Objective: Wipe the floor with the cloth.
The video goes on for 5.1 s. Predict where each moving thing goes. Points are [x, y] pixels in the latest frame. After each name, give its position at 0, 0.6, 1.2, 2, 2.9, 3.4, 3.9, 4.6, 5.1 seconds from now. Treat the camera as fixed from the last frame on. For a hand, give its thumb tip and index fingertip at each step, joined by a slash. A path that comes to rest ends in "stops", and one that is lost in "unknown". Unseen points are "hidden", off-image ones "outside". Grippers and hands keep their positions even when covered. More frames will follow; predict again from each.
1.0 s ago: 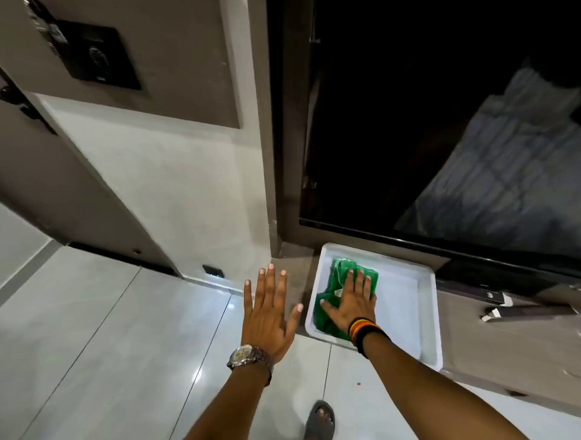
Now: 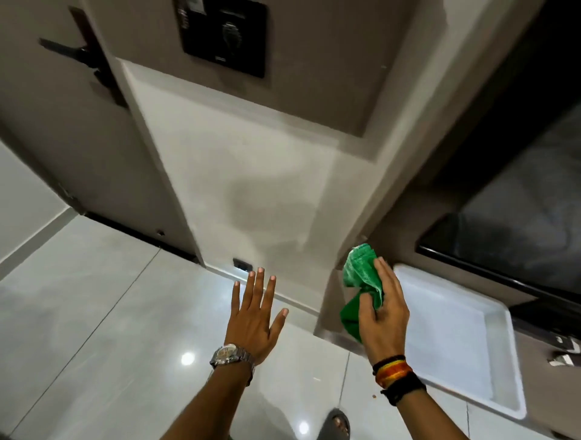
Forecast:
green cloth: [361, 286] [250, 307] [251, 318] [260, 304] [239, 293] [229, 288] [249, 297] [254, 297] [248, 300]
left hand: [284, 308]/[272, 277] [221, 347]/[212, 334] [227, 336]/[218, 325] [215, 320]/[206, 309] stops
right hand: [369, 294]/[378, 261] [253, 305]/[255, 289] [251, 337]/[251, 318] [261, 306]/[260, 296] [241, 298]/[233, 288] [227, 290]/[222, 280] [250, 302]/[241, 291] [254, 304]/[247, 291] [249, 309]/[241, 295]

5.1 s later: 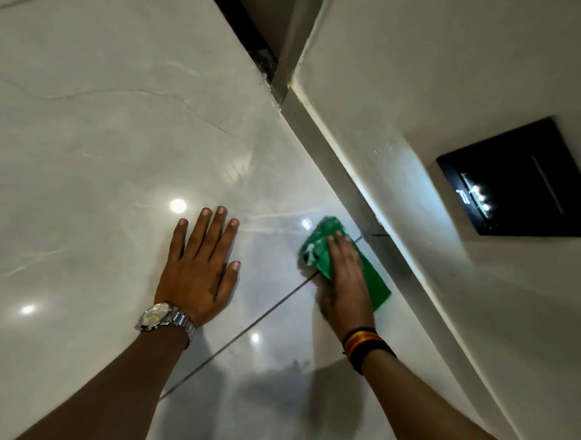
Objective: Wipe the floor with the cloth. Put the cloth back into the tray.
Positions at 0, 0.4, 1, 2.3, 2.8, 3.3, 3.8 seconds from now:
green cloth: [342, 261] [300, 176] [260, 137] [308, 283] hidden hidden hidden
left hand: [233, 258]/[229, 217] [232, 258]/[229, 217] [232, 258]/[229, 217] [220, 311]/[214, 268] unknown
right hand: [330, 279]/[332, 236] [296, 187]/[290, 140] [262, 148]/[242, 98] [300, 297]/[288, 255] unknown

